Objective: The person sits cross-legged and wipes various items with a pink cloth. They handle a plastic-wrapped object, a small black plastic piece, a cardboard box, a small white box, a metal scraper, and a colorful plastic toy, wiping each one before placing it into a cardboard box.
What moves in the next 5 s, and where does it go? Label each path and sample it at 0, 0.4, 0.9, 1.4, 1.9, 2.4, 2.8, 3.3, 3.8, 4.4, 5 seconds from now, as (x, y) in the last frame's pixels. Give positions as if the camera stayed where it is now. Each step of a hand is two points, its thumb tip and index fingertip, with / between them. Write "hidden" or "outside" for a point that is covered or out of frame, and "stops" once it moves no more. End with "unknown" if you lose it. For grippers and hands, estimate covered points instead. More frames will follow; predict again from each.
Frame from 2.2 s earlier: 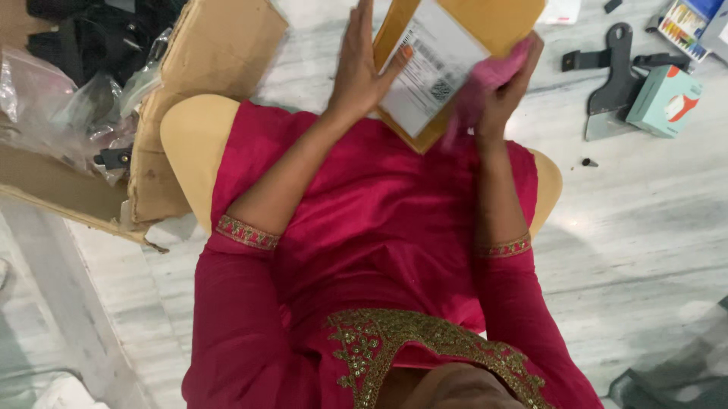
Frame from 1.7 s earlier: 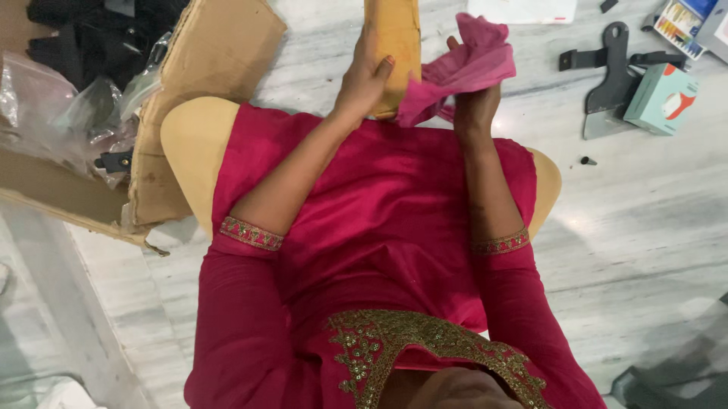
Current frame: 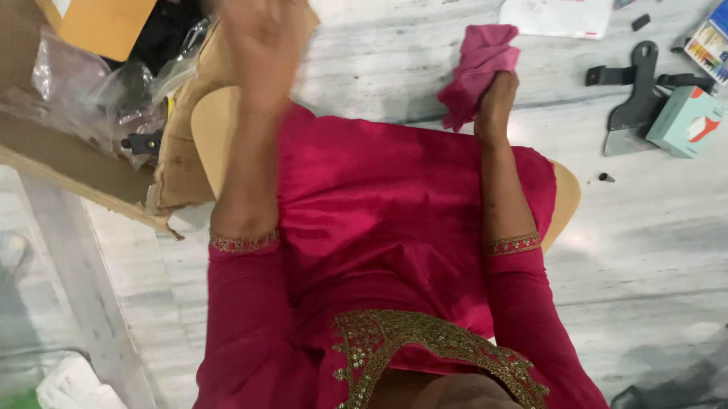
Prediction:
pink cloth: (478, 68) (476, 71) (501, 58) (515, 59) (487, 46) (490, 28) (479, 71) (493, 70) (467, 101) (537, 106) (539, 103)
small mint-green box: (687, 120) (687, 120) (687, 120) (687, 120) outside (530, 65) (448, 27) (467, 67) (471, 47) (494, 93) (491, 123)
right hand: (505, 70)/(489, 67) (507, 73)/(492, 72) (535, 65)/(518, 56) (528, 52)/(526, 49) (534, 40)/(508, 32) (516, 48)/(494, 33) (483, 93)/(499, 45) (470, 85)/(523, 31) (444, 109)/(480, 63) (541, 66)/(550, 36) (487, 81)/(505, 64)

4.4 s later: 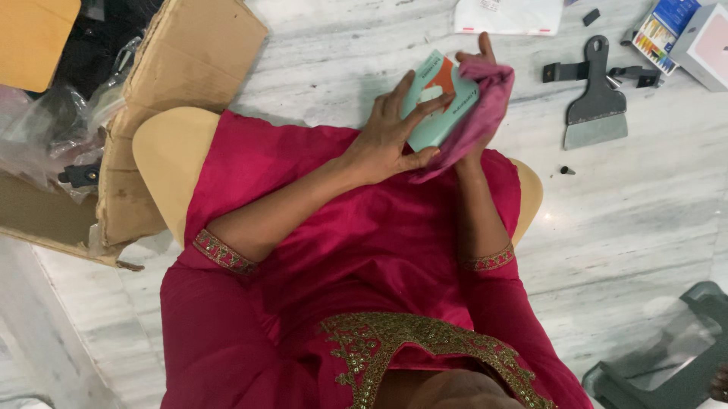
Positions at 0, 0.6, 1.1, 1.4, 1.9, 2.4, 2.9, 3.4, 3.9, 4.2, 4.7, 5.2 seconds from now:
pink cloth: (480, 114) (482, 113) (460, 128) (463, 124) (463, 112) (474, 93) (394, 120) (392, 123) (391, 115) (398, 132) (454, 71) (456, 57)
small mint-green box: (439, 100) (441, 131) (427, 98) (415, 151) (420, 78) (426, 119) (380, 110) (383, 85) (385, 87) (385, 105) (367, 131) (233, 132)
left hand: (436, 156)/(441, 98) (433, 152)/(443, 102) (413, 89)/(395, 39) (411, 151)/(401, 113) (404, 79)/(370, 17) (413, 111)/(405, 63) (382, 88)/(402, 77) (348, 70)/(383, 42) (339, 30)/(407, 36) (368, 47)/(428, 68) (397, 102)/(407, 75) unknown
right hand: (480, 77)/(485, 46) (431, 95)/(447, 76) (421, 90)/(437, 61) (426, 98)/(439, 62) (427, 88)/(449, 41) (440, 96)/(467, 37) (367, 130)/(403, 78) (368, 168)/(397, 81) (388, 112)/(381, 104) (386, 132)/(383, 133) (461, 65)/(492, 33) (484, 48)/(483, 31)

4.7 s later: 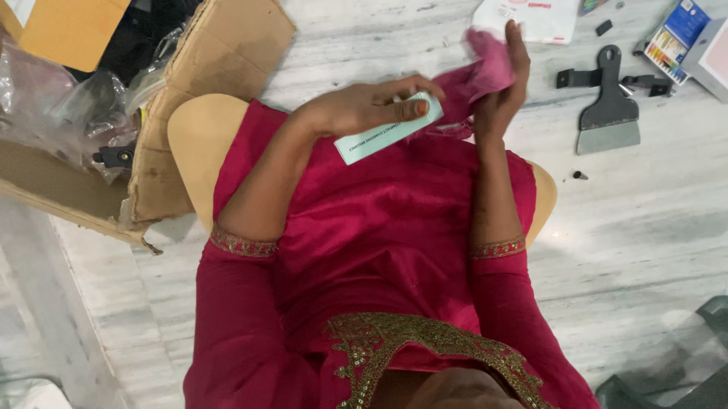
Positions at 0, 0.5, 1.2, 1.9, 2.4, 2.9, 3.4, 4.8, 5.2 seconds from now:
pink cloth: (472, 80) (474, 66) (465, 69) (471, 82) (446, 80) (422, 107) (442, 78) (541, 99) (407, 78)
small mint-green box: (389, 128) (233, 125) (33, 121) stops
metal scraper with black handle: (609, 111) (609, 111) (609, 111) (616, 119) (581, 120) (485, 38) (406, 72) (415, 99) (394, 104)
right hand: (479, 74)/(511, 45) (502, 59)/(502, 43) (489, 71)/(499, 56) (495, 72)/(495, 64) (455, 71)/(454, 64) (464, 68)/(467, 58) (457, 88)/(466, 65) (549, 81)/(538, 65) (417, 84)/(410, 47)

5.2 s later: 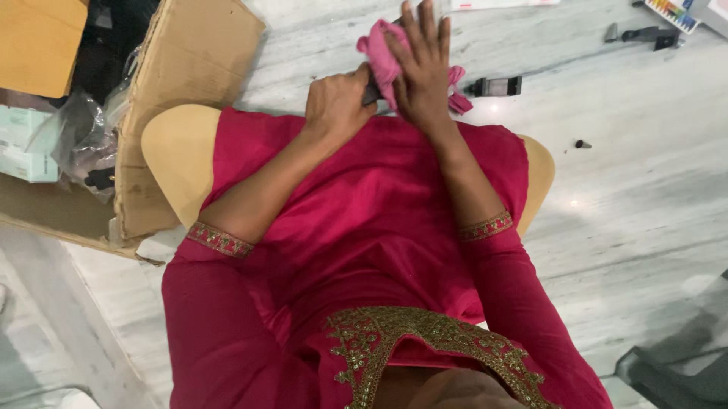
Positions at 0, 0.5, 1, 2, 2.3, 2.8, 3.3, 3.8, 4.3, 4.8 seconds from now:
pink cloth: (387, 57) (508, 40) (411, 53) (521, 47) (386, 72) (431, 35) (478, 49) (412, 96) (415, 115) (410, 109)
metal scraper with black handle: (375, 86) (405, 67) (391, 81) (409, 80) (398, 40) (411, 81) (417, 70) (405, 39) (414, 64) (405, 65)
left hand: (372, 101)/(363, 79) (378, 106)/(371, 76) (379, 109)/(375, 86) (391, 113)/(377, 95) (370, 104)/(363, 75) (380, 112)/(381, 82) (390, 82)/(377, 73) (400, 70)/(389, 58) (389, 50)/(373, 30) (382, 51)/(375, 46)
right hand: (398, 63)/(385, 24) (488, 37)/(498, 18) (411, 53)/(413, 18) (517, 30)/(499, 34) (398, 72)/(384, 40) (447, 49)/(451, 11) (492, 48)/(471, 34) (411, 69)/(391, 67) (416, 93)/(398, 115) (409, 91)/(410, 114)

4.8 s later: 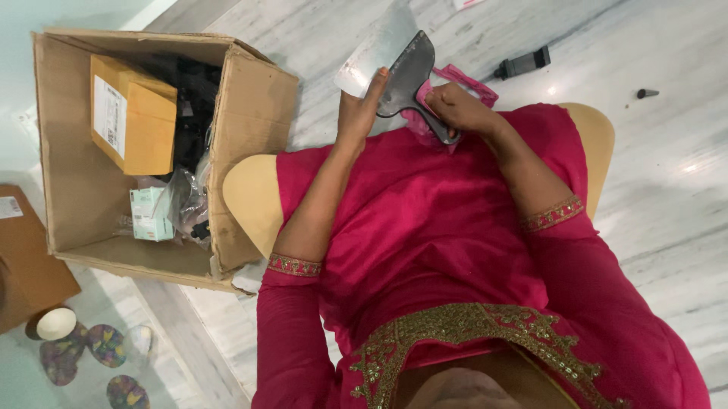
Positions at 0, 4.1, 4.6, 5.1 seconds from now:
pink cloth: (432, 111) (440, 101) (504, 93) (423, 80)
pink and white phone box: hidden (485, 11) (470, 24) (470, 24)
blue box of colorful paint tubes: hidden (450, 48) (420, 46) (420, 46)
small black plastic block: hidden (405, 7) (400, 21) (400, 21)
left hand: (382, 70)/(381, 66) (425, 69)/(458, 26) unknown
right hand: (426, 95)/(434, 116) (425, 86)/(431, 82) (427, 86)/(439, 85) (425, 84)/(436, 87)

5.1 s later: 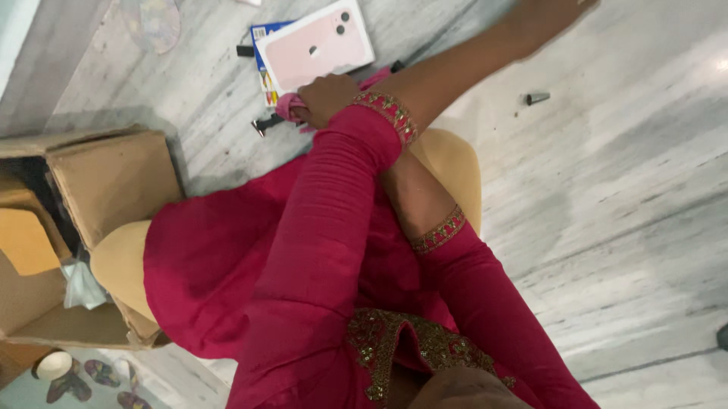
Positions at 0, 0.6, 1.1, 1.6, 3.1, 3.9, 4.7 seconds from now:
pink cloth: (292, 108) (380, 99) (331, 87) (293, 87) (284, 108) (251, 141) (323, 94)
small metal cone nozzle: (536, 99) hidden hidden (192, 154) hidden hidden hidden
left hand: (575, 41)/(611, 24) (588, 143)/(583, 140) outside (208, 146)/(195, 118) (83, 190)/(96, 202) (231, 158)/(182, 132) (192, 132)/(172, 122)
right hand: (294, 114)/(312, 108) (307, 134)/(321, 124) (309, 77)/(329, 64) (285, 47)/(289, 52) (284, 96)/(300, 102) (251, 147)/(251, 123) (318, 40)/(333, 57)

